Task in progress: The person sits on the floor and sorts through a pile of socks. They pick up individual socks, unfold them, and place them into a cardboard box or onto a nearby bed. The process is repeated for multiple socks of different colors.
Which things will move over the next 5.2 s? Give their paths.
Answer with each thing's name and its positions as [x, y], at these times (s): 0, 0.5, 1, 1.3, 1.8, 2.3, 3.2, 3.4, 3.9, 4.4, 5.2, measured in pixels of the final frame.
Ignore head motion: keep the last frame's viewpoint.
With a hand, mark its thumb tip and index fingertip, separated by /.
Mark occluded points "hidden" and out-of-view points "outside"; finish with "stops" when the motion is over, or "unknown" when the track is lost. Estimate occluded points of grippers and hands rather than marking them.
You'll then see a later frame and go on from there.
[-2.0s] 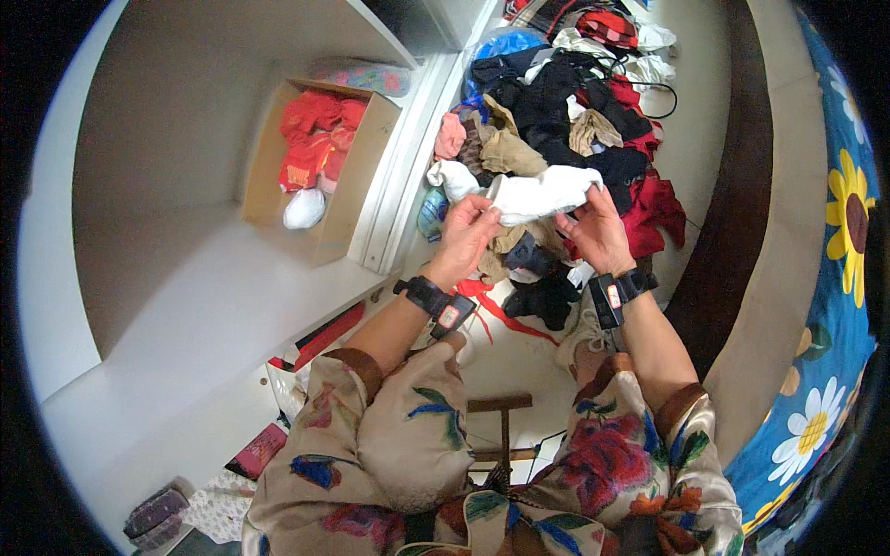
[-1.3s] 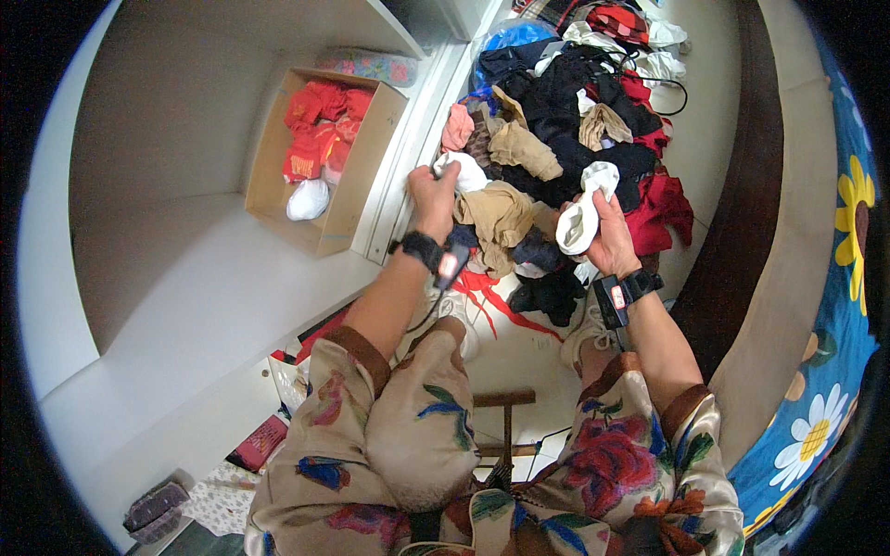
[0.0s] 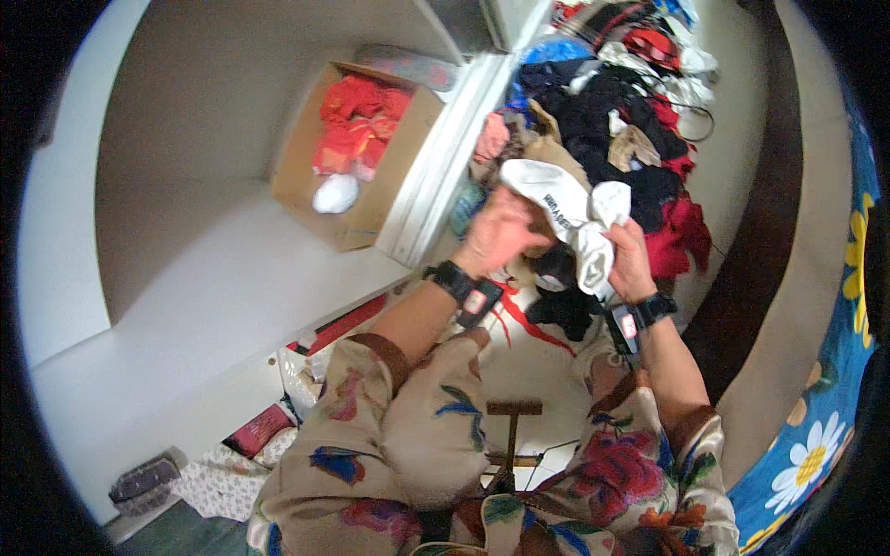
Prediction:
plain white sock: [601, 236] [577, 230] [583, 214] [450, 115] [334, 79] stops
white sock with black lettering: [551, 195] [544, 193] [556, 192] [405, 121] [321, 122] stops
pink sock: [491, 138] [491, 138] [491, 138] [491, 138] [491, 138] [489, 140] [552, 219] [554, 221] [549, 220] [543, 217] [565, 217]
left hand: [519, 214]/[529, 175] [562, 231]/[543, 181] [564, 237]/[555, 186] [454, 139]/[421, 116] [460, 148]/[462, 138] [486, 143]/[478, 134] [540, 203]/[548, 197] [539, 211]/[541, 196] [538, 205]/[545, 198] [520, 196]/[521, 190] [514, 192]/[525, 185]
right hand: [601, 226]/[592, 206] [585, 228]/[572, 206] [583, 217]/[578, 192] [589, 213]/[586, 173] [633, 214]/[629, 204] [618, 222]/[612, 215] [566, 235]/[567, 227] [566, 237]/[567, 233] [567, 250]/[562, 236] [570, 251]/[562, 239] [600, 218]/[603, 212]

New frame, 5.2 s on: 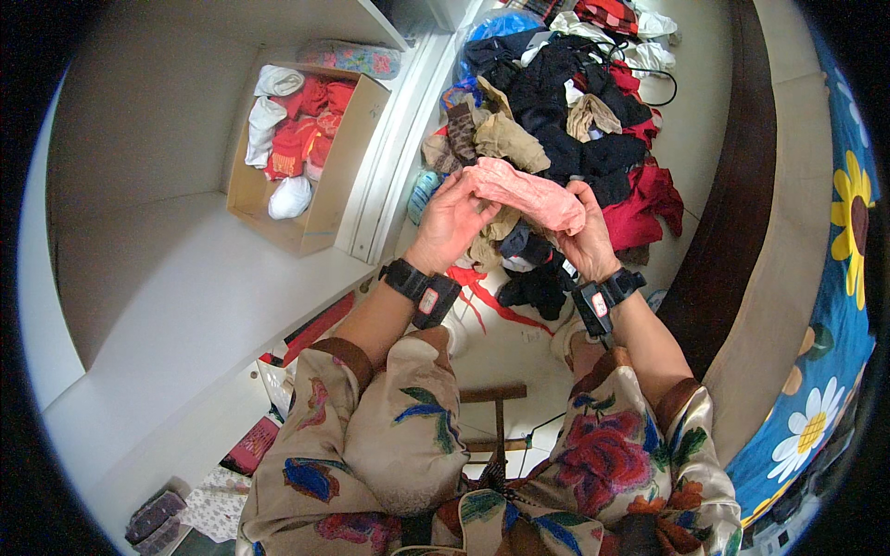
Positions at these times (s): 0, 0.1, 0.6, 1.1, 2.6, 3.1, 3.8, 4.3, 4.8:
pink sock: [526, 195] [526, 195] [533, 189] [279, 118] [302, 112] stops
beige stocking: [481, 205] [481, 205] [481, 205] [481, 205] [519, 212] [521, 212] [530, 211] [446, 201] [444, 201]
left hand: [468, 174]/[479, 166] [468, 172]/[481, 164] [520, 215]/[493, 156] [284, 129]/[265, 118] [522, 216]/[539, 216] [529, 210]/[523, 157] [521, 219]/[526, 195] [436, 191]/[457, 189] [428, 189]/[452, 179]
right hand: [563, 191]/[566, 185] [563, 191]/[565, 184] [558, 191]/[560, 184] [547, 192]/[539, 184] [518, 231]/[523, 183] [541, 234]/[529, 206] [539, 200]/[524, 180] [524, 170]/[522, 151] [530, 163]/[520, 139]

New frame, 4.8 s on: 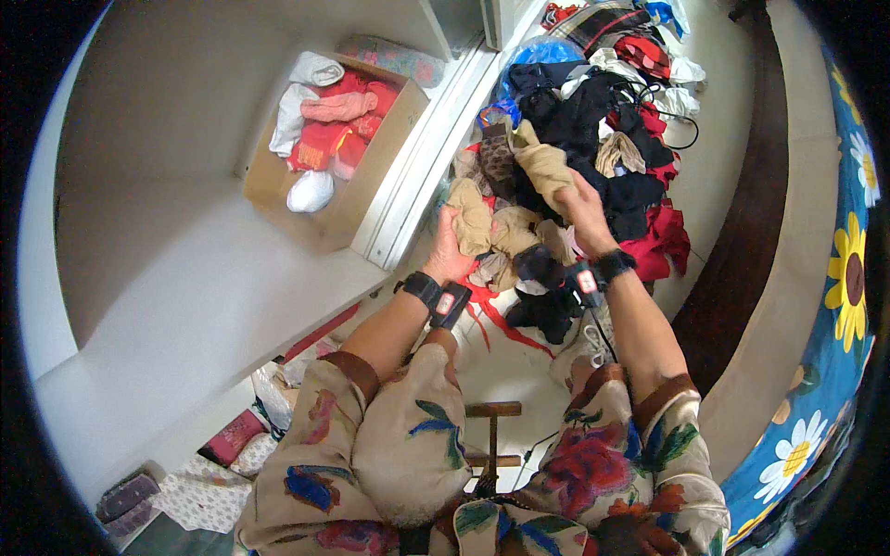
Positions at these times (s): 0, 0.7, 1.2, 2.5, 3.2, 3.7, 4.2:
beige stocking: [470, 217] [415, 533] outside outside outside outside outside
beige stocking: [545, 167] [603, 425] outside outside outside outside outside
left hand: [456, 203]/[479, 197] [426, 494]/[439, 414] outside outside outside outside outside
right hand: [558, 191]/[550, 167] [570, 543]/[619, 332] outside/[492, 551] [535, 544]/[543, 534] outside [513, 554]/[516, 532] outside

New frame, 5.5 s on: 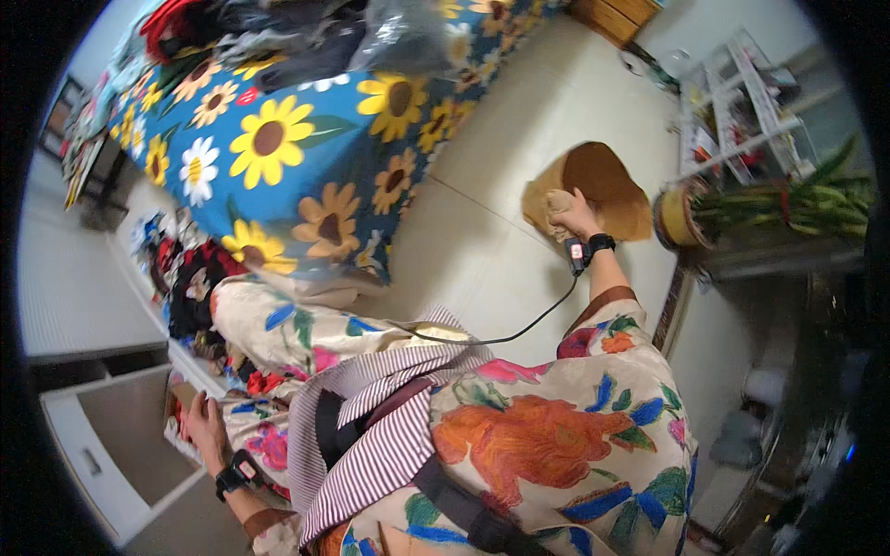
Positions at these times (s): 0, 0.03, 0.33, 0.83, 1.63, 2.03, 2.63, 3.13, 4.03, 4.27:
beige stocking: [560, 213] [555, 209] [498, 231] [479, 263] hidden hidden hidden hidden hidden hidden
beige stocking: [560, 218] [556, 215] [498, 235] [485, 269] hidden hidden hidden hidden hidden hidden
brown paper bag: [591, 192] [588, 193] [548, 193] [476, 193] [434, 216] stops
clear plastic bag with dark contents: [406, 38] [406, 38] [406, 38] [406, 38] [393, 23] [501, 81] [457, 222] [457, 222] hidden hidden
navy ankle sock: [309, 64] [309, 64] [309, 64] [309, 64] [309, 64] [309, 64] [309, 64] [308, 85] [226, 325] [236, 321]
navy ankle sock: [299, 68] [299, 68] [299, 68] [299, 68] [299, 68] [299, 68] [299, 68] [286, 87] [246, 408] [236, 412]
left hand: [210, 399]/[203, 392] [210, 402]/[204, 394] [210, 407]/[203, 400] [210, 403]/[203, 397] [212, 405]/[203, 397] [212, 404]/[203, 397] [213, 407]/[204, 400] [212, 409]/[203, 402] [237, 341]/[206, 328] [248, 326]/[210, 309]
right hand: [557, 219]/[563, 197] [549, 217]/[556, 195] [496, 234]/[502, 220] [476, 268]/[470, 241] [385, 69]/[397, 24] [550, 96]/[523, 86] [425, 75]/[421, 60] [340, 93]/[344, 77] [245, 320]/[227, 300] [247, 305]/[243, 301]

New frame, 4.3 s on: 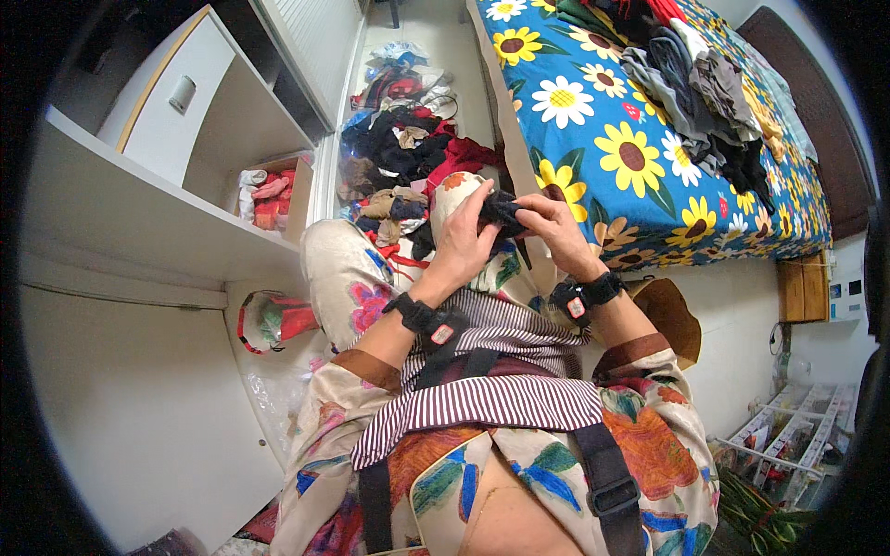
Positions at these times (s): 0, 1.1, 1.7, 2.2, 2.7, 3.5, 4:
navy ankle sock: [501, 213] [589, 166] [494, 179] [503, 168] [492, 227] [483, 247] [396, 207]
navy ankle sock: [466, 268] [512, 231] stops
left hand: [498, 225]/[487, 179] [507, 192]/[495, 161] [474, 170]/[471, 156] [411, 188]/[421, 169] [401, 225]/[397, 216] [406, 270]/[416, 259] [385, 185]/[383, 179]
right hand: [520, 216]/[510, 207] [625, 150]/[612, 140] [555, 166]/[540, 150] [573, 172]/[588, 141] [590, 210]/[596, 199] [572, 226]/[562, 221] [541, 198]/[541, 180]

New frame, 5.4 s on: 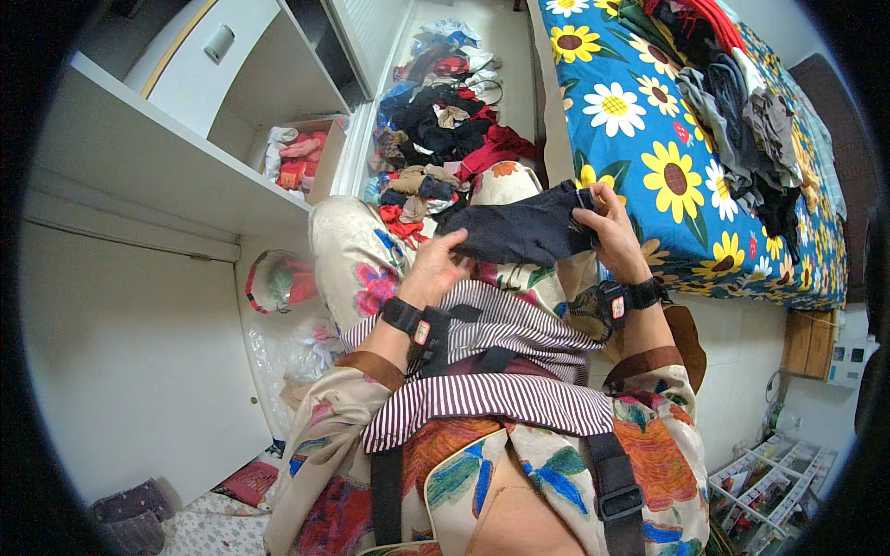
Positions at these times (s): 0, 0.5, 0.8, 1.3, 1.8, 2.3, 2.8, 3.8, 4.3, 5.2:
navy ankle sock: [521, 229] [539, 248] [536, 247] [538, 235] [536, 231] [532, 228] [531, 158] [402, 83] [399, 87] [409, 97]
navy ankle sock: [521, 236] [537, 252] [534, 251] [539, 239] [538, 235] [534, 231] [533, 160] [395, 82] [391, 84] [402, 94]
left hand: [463, 221]/[464, 214] [492, 202]/[504, 193] [496, 196]/[490, 182] [507, 200]/[514, 191] [507, 192]/[512, 175] [510, 200]/[511, 175] [503, 158]/[512, 138] [402, 95]/[378, 87] [405, 105]/[395, 100] [404, 115]/[402, 100]
right hand: [575, 211]/[580, 196] [572, 271]/[570, 245] [570, 272]/[566, 254] [564, 254]/[565, 232] [561, 248]/[561, 238] [557, 247]/[553, 224] [546, 167]/[536, 148] [421, 102]/[420, 99] [414, 109]/[419, 104] [425, 98]/[413, 92]

